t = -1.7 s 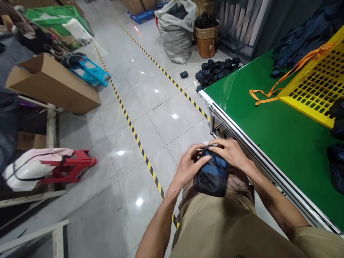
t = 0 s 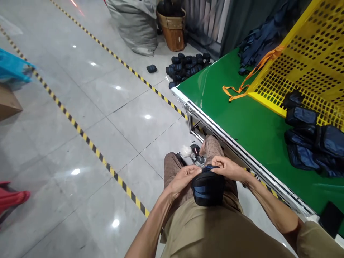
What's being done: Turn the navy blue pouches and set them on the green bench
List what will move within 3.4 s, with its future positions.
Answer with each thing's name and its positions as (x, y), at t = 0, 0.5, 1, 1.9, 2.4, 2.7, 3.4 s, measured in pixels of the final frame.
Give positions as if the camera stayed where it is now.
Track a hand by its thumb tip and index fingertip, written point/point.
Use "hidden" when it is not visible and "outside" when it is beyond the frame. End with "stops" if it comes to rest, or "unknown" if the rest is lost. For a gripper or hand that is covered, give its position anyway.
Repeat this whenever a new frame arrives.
navy blue pouch: (208, 186) (209, 181) (221, 45) hidden hidden hidden hidden
navy blue pouch: (296, 138) (296, 138) (296, 138) (232, 140) (212, 159) (209, 164) (221, 158)
left hand: (203, 171)/(201, 176) (198, 170)/(202, 164) (193, 165)/(193, 162) (215, 151)/(221, 153) (207, 154)/(208, 164) (210, 163)/(210, 171) (220, 177)/(223, 176)
right hand: (210, 172)/(215, 169) (211, 165)/(213, 167) (248, 100)/(254, 89) (243, 141)/(239, 138) (215, 162)/(215, 162) (209, 167)/(216, 174) (225, 154)/(228, 150)

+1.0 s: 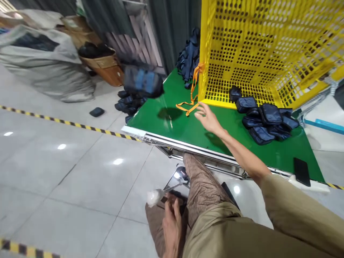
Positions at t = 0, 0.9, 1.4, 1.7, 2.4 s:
navy blue pouch: (252, 123) (200, 155) (187, 188) (188, 194) (195, 182)
left hand: (175, 202)/(175, 198) (184, 180)/(195, 175) (180, 186)/(186, 195) (189, 191)/(193, 199) (200, 205)/(204, 200)
right hand: (195, 115)/(196, 103) (208, 152)/(205, 150) (191, 190)/(193, 188) (188, 198)/(199, 200) (195, 177)/(199, 169)

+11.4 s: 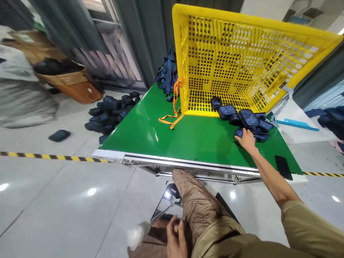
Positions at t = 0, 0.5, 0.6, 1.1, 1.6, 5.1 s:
navy blue pouch: (240, 134) (203, 155) (191, 177) (183, 199) (188, 195) (154, 239)
left hand: (180, 221)/(176, 217) (182, 200)/(193, 198) (171, 196)/(188, 195) (187, 204)/(191, 204) (197, 222)/(198, 211) (114, 255)/(130, 245)
right hand: (236, 137)/(242, 130) (214, 161)/(209, 157) (205, 182)/(198, 176) (189, 199)/(188, 205) (188, 191)/(192, 182) unknown

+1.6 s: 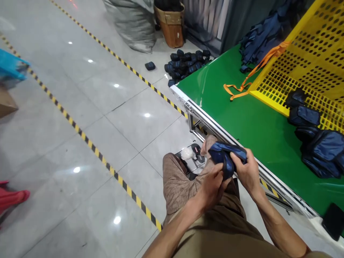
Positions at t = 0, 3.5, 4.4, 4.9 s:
navy blue pouch: (227, 156) (189, 165) (209, 193) (204, 192)
left hand: (228, 178)/(231, 172) (171, 152)/(177, 155) (198, 186)/(199, 189) (189, 180)/(190, 185)

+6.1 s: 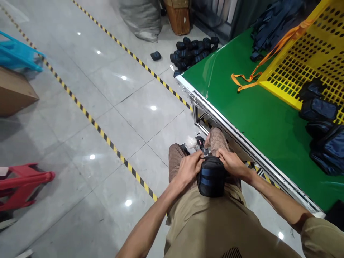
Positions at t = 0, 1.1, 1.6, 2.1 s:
navy blue pouch: (334, 144) outside (254, 144) (219, 151)
left hand: (206, 162)/(205, 163) (209, 159)/(205, 153) (238, 159)/(235, 154) (212, 146)/(220, 152)
right hand: (218, 158)/(219, 161) (331, 143)/(333, 146) (264, 140)/(268, 153) (231, 166)/(226, 162)

